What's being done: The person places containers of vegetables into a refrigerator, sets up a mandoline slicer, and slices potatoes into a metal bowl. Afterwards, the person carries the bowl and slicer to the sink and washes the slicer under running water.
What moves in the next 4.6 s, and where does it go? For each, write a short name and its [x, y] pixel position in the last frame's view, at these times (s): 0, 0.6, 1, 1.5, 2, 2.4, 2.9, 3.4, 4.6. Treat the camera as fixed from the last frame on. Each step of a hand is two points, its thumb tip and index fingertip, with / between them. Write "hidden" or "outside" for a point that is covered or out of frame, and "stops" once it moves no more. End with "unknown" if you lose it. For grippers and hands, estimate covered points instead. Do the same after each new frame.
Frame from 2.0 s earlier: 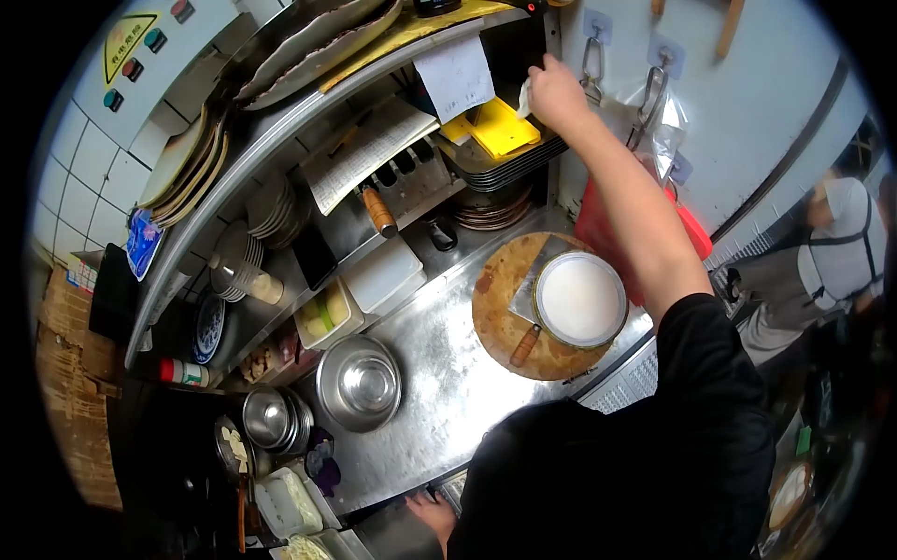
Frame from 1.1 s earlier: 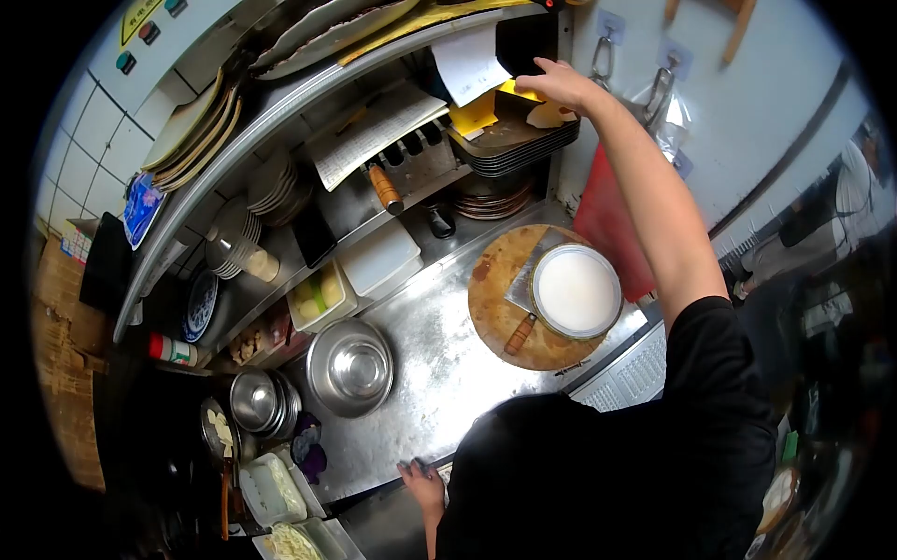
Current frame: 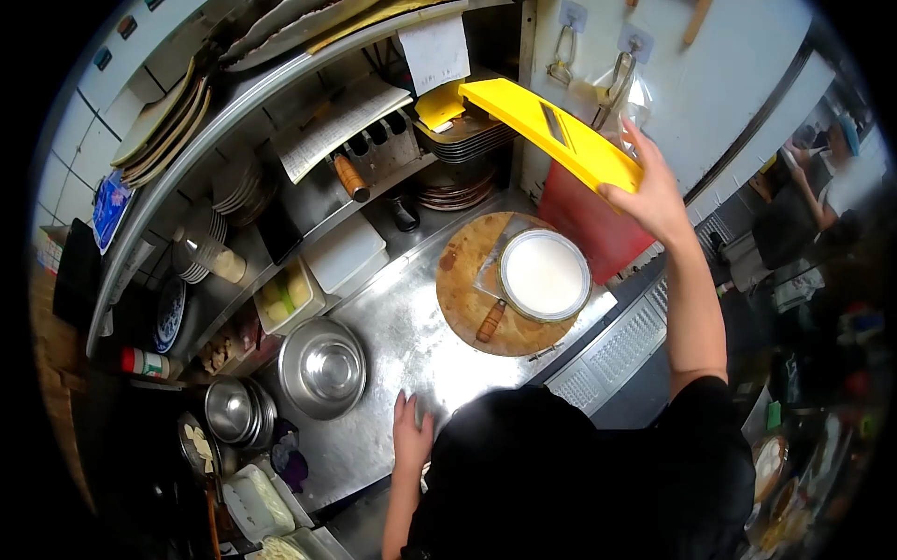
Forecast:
yellow mandoline slicer: [552, 132] [470, 331] [381, 359] [387, 383] [374, 382] stops
yellow angled slicer insert plate: [439, 106] [439, 106] [439, 106] [439, 106] [434, 111] [446, 103] [460, 112] [472, 136] [389, 412]
left hand: [429, 415]/[415, 396] [507, 390]/[512, 360] [425, 386]/[423, 363] [409, 408]/[403, 400] [408, 447]/[395, 440] [411, 468]/[399, 461] [410, 458]/[399, 451] [406, 453]/[393, 444] [402, 445]/[401, 430]
right hand: [607, 188]/[626, 123] [548, 387]/[555, 320] [463, 348]/[462, 310] [442, 147]/[448, 125] [429, 106]/[451, 99] [449, 94]/[453, 78] [475, 94]/[475, 91] [516, 138]/[509, 121] [422, 429]/[404, 407]

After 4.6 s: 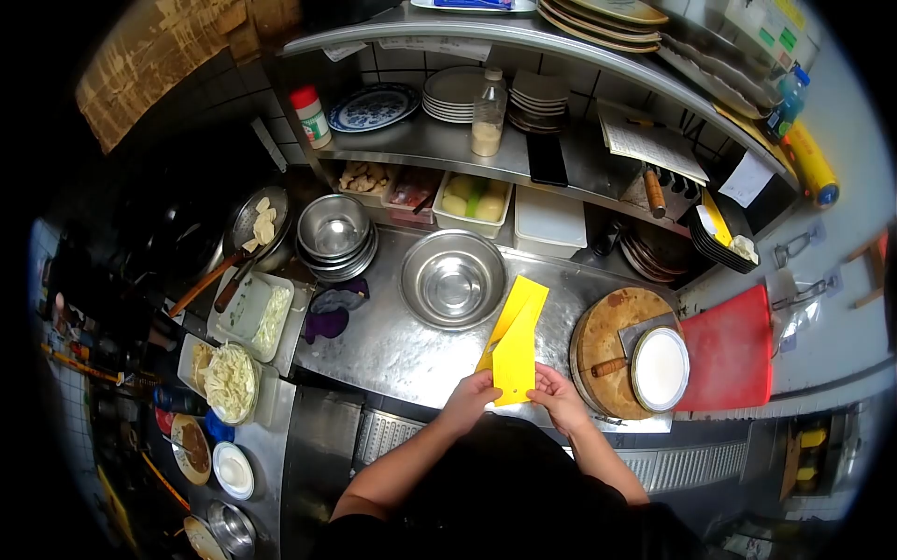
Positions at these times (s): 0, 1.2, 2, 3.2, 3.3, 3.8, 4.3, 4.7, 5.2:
yellow angled slicer insert plate: [514, 360] [502, 362] [503, 357] [505, 356] [505, 356] [481, 362] [396, 401] [415, 397] [475, 373]
left hand: [501, 392]/[510, 381] [494, 379]/[501, 366] [499, 372]/[502, 355] [501, 371]/[505, 356] [501, 371]/[505, 357] [473, 380]/[473, 365] [400, 424]/[398, 411] [414, 421]/[411, 406] [473, 393]/[474, 374]
right hand: [529, 394]/[528, 366] [520, 397]/[517, 368] [532, 394]/[530, 367] [535, 393]/[533, 367] [536, 393]/[534, 366] [525, 394]/[520, 369] [467, 397]/[455, 373] [471, 401]/[456, 378] [548, 387]/[543, 361]

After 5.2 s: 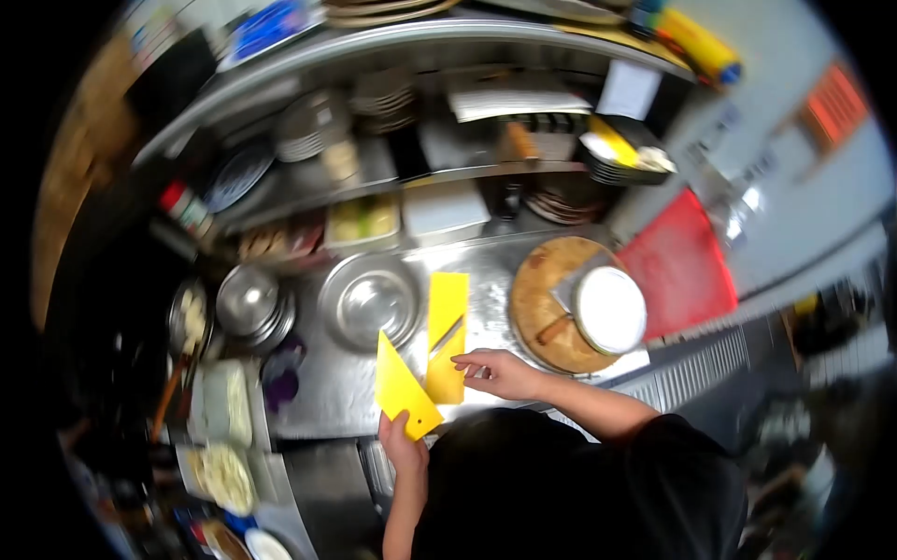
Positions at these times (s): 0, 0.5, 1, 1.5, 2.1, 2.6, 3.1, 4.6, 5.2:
yellow angled slicer insert plate: [402, 392] [444, 364] [439, 363] [442, 351] [424, 358] [470, 346] [585, 270] hidden hidden
blue food holder with red knob: hidden hidden hidden hidden hidden hidden [653, 108] [360, 398] [316, 368]
left hand: [405, 413]/[400, 394] [440, 384]/[439, 366] [439, 387]/[435, 367] [446, 378]/[440, 358] [429, 379]/[423, 363] [463, 370]/[465, 351] [572, 294]/[569, 266] [353, 398]/[348, 388] [320, 367]/[307, 352]
right hand: [470, 383]/[455, 360] [637, 215]/[641, 196] [616, 125]/[617, 118] [596, 91]/[597, 87] [591, 81]/[594, 79] [619, 88]/[624, 86] [663, 114]/[658, 85] [469, 378]/[474, 360] [443, 382]/[454, 379]

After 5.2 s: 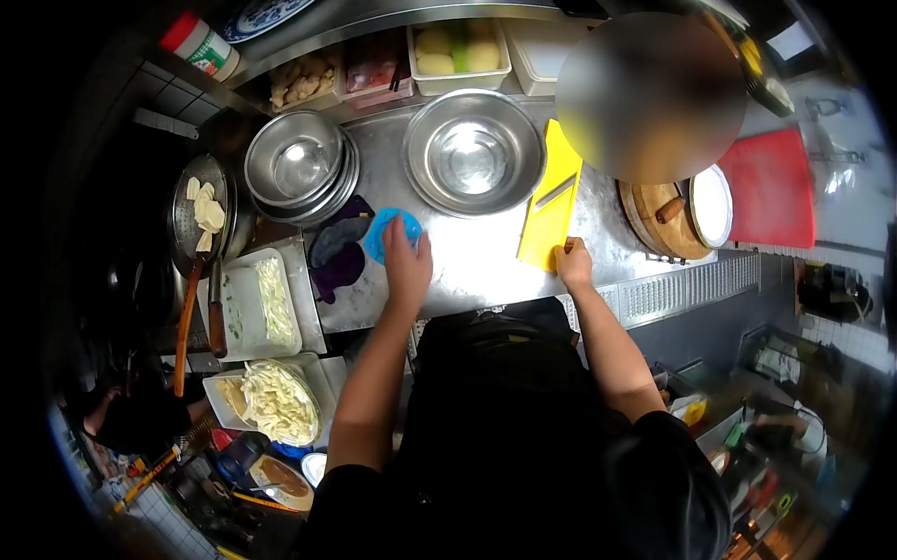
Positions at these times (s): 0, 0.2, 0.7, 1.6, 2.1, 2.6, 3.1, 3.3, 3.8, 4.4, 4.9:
yellow mandoline slicer: [554, 196] [557, 203] [559, 211] [580, 249] [560, 238] [558, 220] [569, 212] [572, 210] [603, 182] [613, 188] [511, 173]
large steel bowl: [472, 153] [474, 151] [477, 172] [467, 163] [473, 159] [473, 159] [473, 159] [473, 159] [473, 159] [473, 159] [466, 161]
left hand: [424, 234]/[402, 215] [437, 192]/[423, 182] [440, 214]/[430, 202] [437, 214]/[431, 201] [462, 239]/[464, 238] [541, 297]/[555, 280] [551, 292]/[565, 278] [557, 281]/[569, 266] [514, 251]/[506, 216] [438, 272]/[419, 244] [434, 214]/[423, 206]
right hand: [558, 248]/[567, 244] [568, 265]/[577, 262] [570, 272]/[602, 269] [616, 308]/[615, 297] [583, 285]/[576, 285] [569, 264]/[552, 269] [577, 255]/[557, 256] [583, 252]/[564, 254] [605, 252]/[596, 245] [604, 253]/[588, 234] [560, 233]/[547, 225]

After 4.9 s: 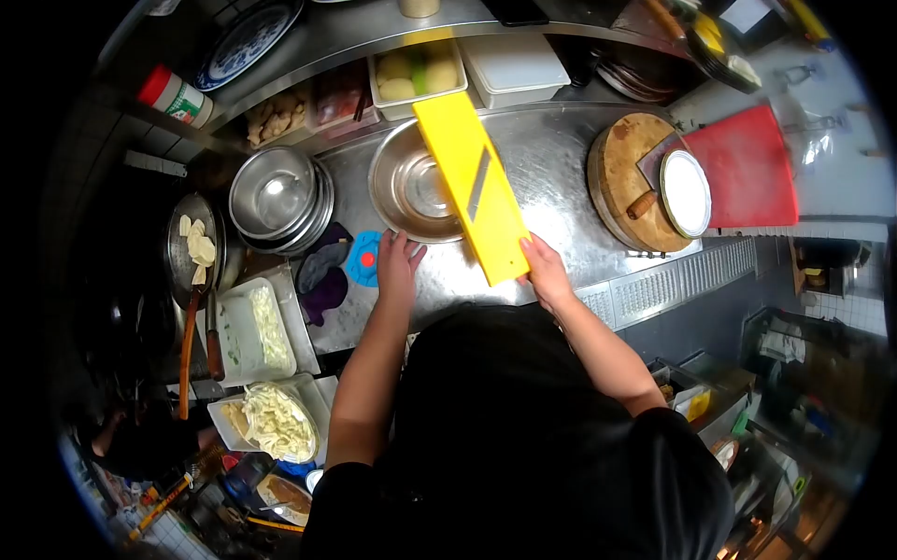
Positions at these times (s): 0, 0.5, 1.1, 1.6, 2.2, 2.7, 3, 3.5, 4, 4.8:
peeled potato: hidden hidden hidden hidden hidden hidden hidden hidden [391, 48] [453, 114]
left hand: [402, 234]/[395, 228] [403, 235]/[397, 229] [398, 270]/[366, 262] stops
right hand: [523, 241]/[512, 235] [515, 209]/[526, 201] [433, 88]/[436, 65] [420, 95]/[410, 54] [415, 86]/[416, 54] [384, 86]/[376, 75] [379, 82]/[360, 72] [398, 80]/[376, 67] [388, 53]/[385, 37] [456, 88]/[443, 103]

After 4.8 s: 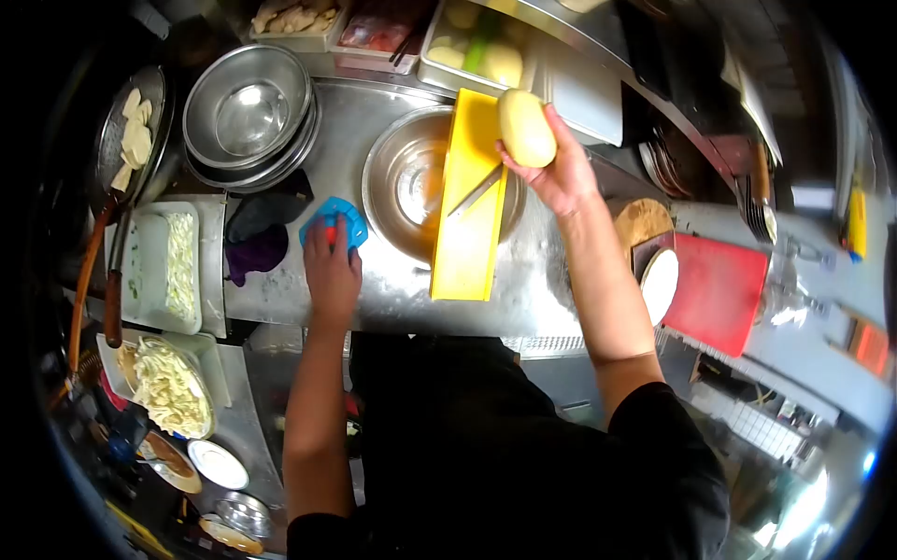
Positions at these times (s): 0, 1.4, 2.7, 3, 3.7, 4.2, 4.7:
yellow mandoline slicer: [472, 196] [472, 196] [470, 181] [464, 177] stops
blue food holder with red knob: [334, 227] [424, 233] [489, 198] [485, 200] [475, 223] [478, 223] [482, 225]
peeled potato: [526, 129] [474, 248] hidden hidden hidden hidden hidden
left hand: [351, 252]/[341, 218] [444, 254]/[432, 201] [523, 207]/[521, 178] [521, 208]/[519, 180] [511, 218]/[511, 194] [517, 206]/[515, 182] [517, 214]/[516, 192]
right hand: [552, 107]/[519, 108] [503, 236]/[492, 199] [478, 263]/[462, 248] [489, 257]/[443, 248] stops

